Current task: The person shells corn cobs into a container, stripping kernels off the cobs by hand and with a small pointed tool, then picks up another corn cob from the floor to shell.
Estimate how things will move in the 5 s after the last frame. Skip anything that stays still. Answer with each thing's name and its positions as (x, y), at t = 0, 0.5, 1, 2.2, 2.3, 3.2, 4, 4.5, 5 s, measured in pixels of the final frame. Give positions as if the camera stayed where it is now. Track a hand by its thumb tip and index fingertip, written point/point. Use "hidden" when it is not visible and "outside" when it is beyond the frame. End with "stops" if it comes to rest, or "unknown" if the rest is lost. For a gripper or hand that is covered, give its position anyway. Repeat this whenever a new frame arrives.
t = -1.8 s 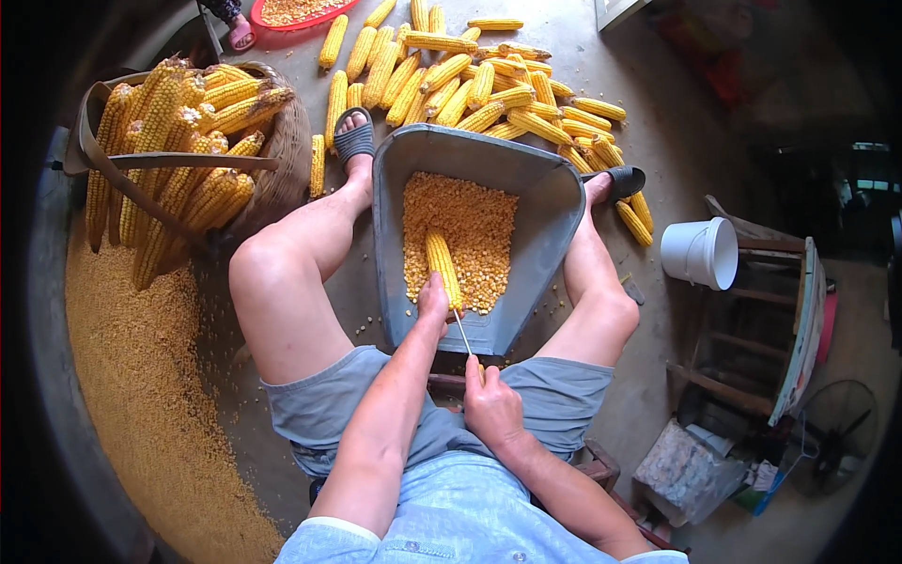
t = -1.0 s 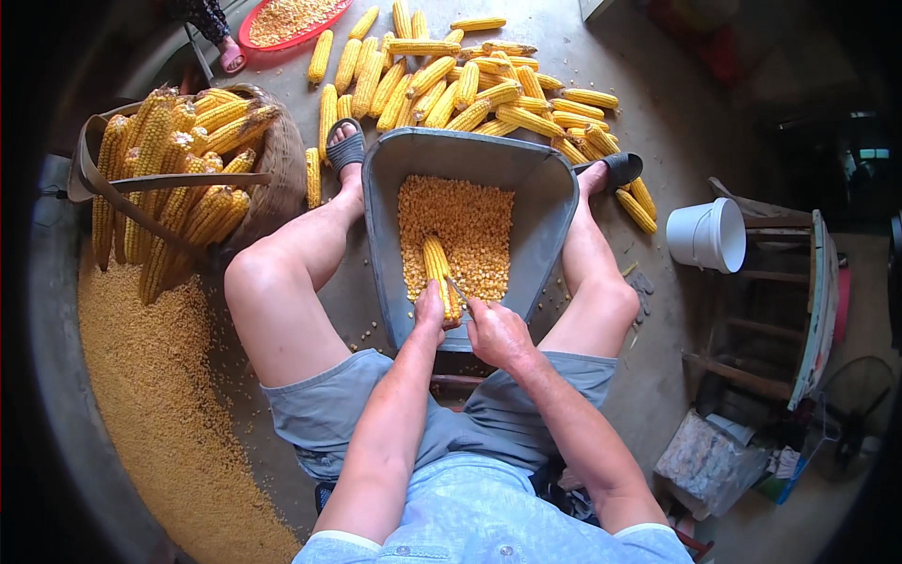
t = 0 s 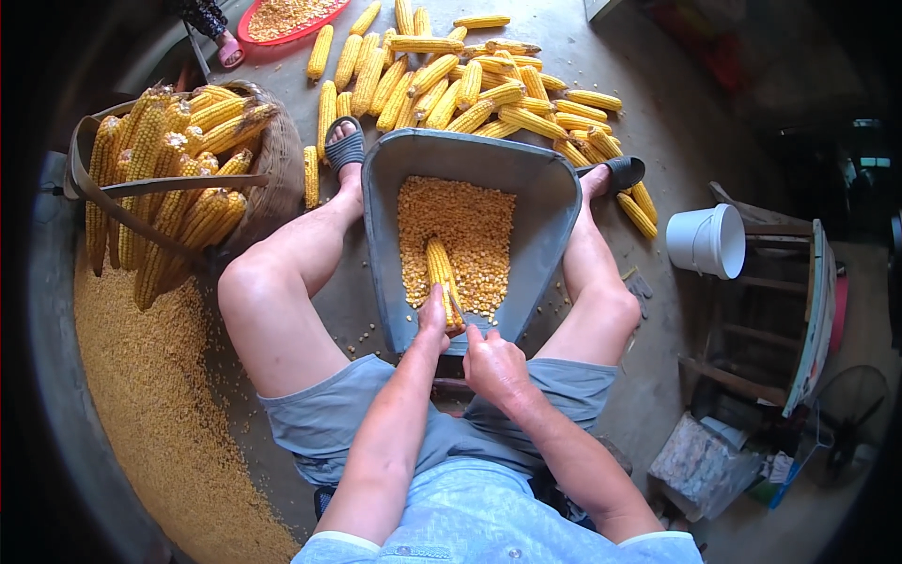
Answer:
yellow corn cob: (444, 283) (441, 279) (441, 269) (426, 257) (422, 256) (441, 288) (441, 288) (442, 279) (443, 271)
pointed metal tool with orange handle: (468, 329) (461, 316) (456, 277) (441, 254) (435, 252) (466, 293) (486, 283) (488, 356) (487, 362)
right hand: (474, 352)/(476, 337) (461, 336)/(465, 322) (447, 285)/(456, 281) (436, 267)/(444, 259) (436, 265)/(442, 260) (468, 306)/(472, 295) (484, 288)/(490, 279) (497, 383)/(501, 360) (498, 395)/(499, 369)

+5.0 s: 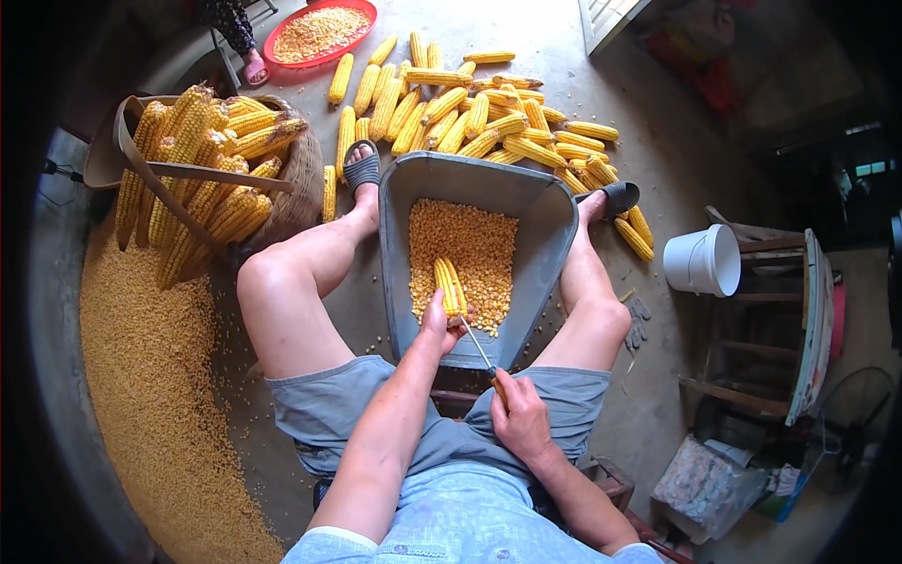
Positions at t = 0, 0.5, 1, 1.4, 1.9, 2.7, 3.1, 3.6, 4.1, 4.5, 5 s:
pointed metal tool with orange handle: (489, 365) (486, 368) (486, 369) (482, 367) (475, 353) (458, 326) (475, 320) (463, 318) (452, 294) (454, 284) (457, 273)
left hand: (438, 288)/(462, 295) (438, 289)/(463, 297) (438, 289)/(465, 297) (440, 292)/(464, 299) (440, 295)/(454, 306) (435, 298)/(446, 311) (432, 297)/(448, 303) (433, 296)/(446, 304) (429, 297)/(441, 301) (431, 295)/(446, 300) (430, 300)/(446, 307)
right hand: (499, 397)/(501, 372) (494, 401)/(495, 378) (494, 403)/(495, 378) (485, 404)/(488, 378) (478, 384)/(482, 361) (456, 348)/(462, 337) (480, 330)/(481, 319) (467, 338)/(469, 328) (451, 310)/(456, 306) (455, 303)/(460, 297) (456, 282)/(459, 275)

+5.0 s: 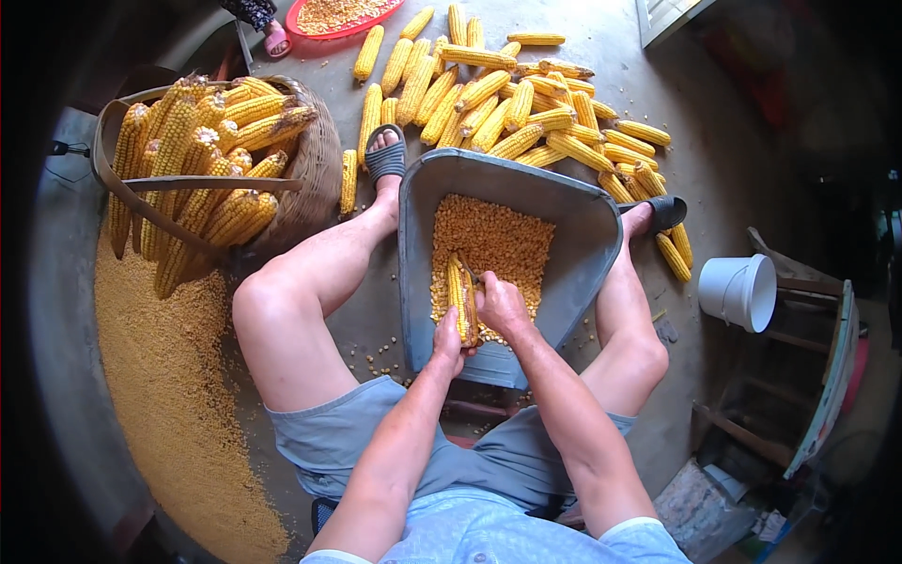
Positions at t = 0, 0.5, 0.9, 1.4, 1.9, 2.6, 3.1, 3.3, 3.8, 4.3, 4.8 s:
pointed metal tool with orange handle: (482, 282) (477, 291) (487, 302) (483, 298) (503, 327) (505, 398) (502, 395) (501, 395) (495, 393) (492, 372) (491, 359)
left hand: (451, 306)/(467, 314) (465, 314)/(471, 320) (457, 310)/(472, 317) (458, 311)/(473, 320) (455, 304)/(478, 313) (459, 296)/(479, 303) (458, 297)/(484, 307) (458, 296)/(484, 307) (460, 298)/(481, 308) (463, 300)/(477, 310) (463, 304)/(476, 314)
right hand: (480, 292)/(484, 284) (476, 299)/(481, 288) (488, 310)/(491, 299) (482, 312)/(488, 301) (508, 341)/(514, 328) (510, 423)/(515, 402) (506, 426)/(511, 404) (506, 426)/(511, 404) (496, 426)/(502, 403) (495, 400)/(500, 381) (492, 383)/(495, 369)

